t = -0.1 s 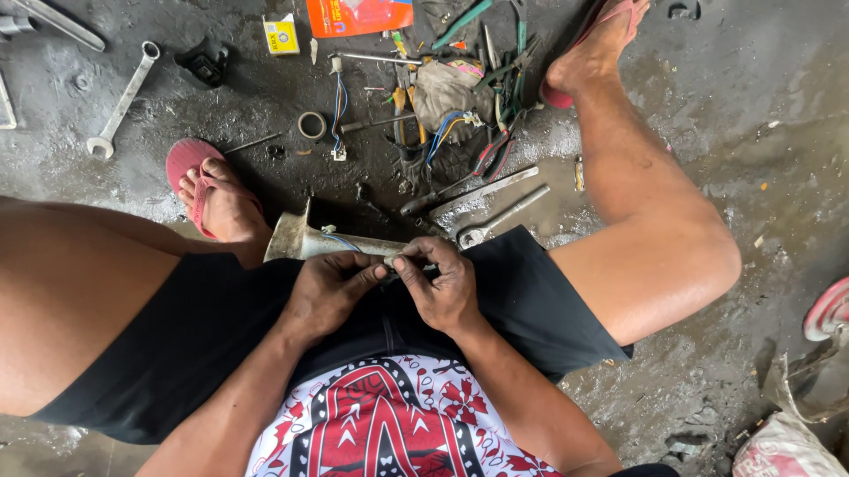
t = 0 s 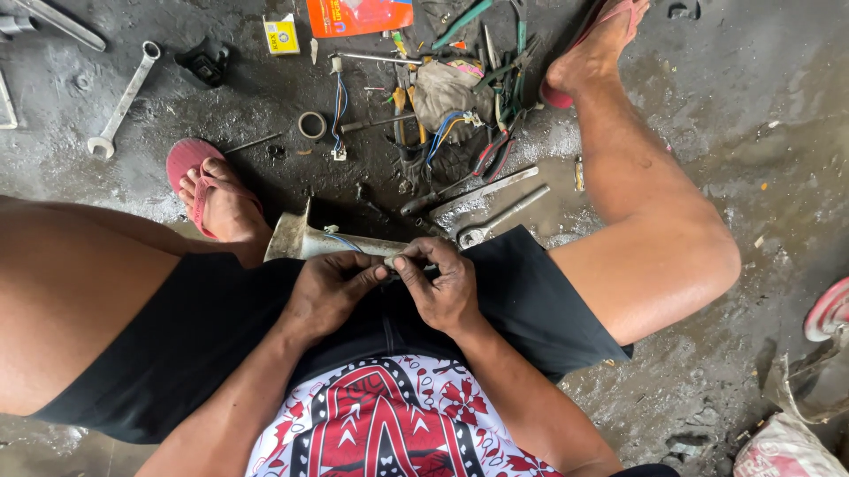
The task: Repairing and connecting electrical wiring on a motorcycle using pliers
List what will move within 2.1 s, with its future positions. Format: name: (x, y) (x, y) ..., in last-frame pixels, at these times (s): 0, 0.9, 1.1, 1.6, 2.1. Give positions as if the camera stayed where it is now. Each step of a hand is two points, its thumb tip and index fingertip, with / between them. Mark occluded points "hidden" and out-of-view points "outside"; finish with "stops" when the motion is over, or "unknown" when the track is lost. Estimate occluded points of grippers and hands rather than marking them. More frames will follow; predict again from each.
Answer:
metal fuel pump assembly with blue wires and white connector: (332, 244) (329, 244) (326, 243) (320, 243) (314, 243)
left hand: (390, 274)/(387, 272) (378, 260)/(377, 265) (387, 255)/(383, 260) (379, 255)/(379, 258) (379, 258)/(380, 256)
right hand: (400, 256)/(409, 249) (383, 272)/(392, 241) (383, 273)/(393, 239) (385, 266)/(397, 243) (384, 266)/(400, 232)

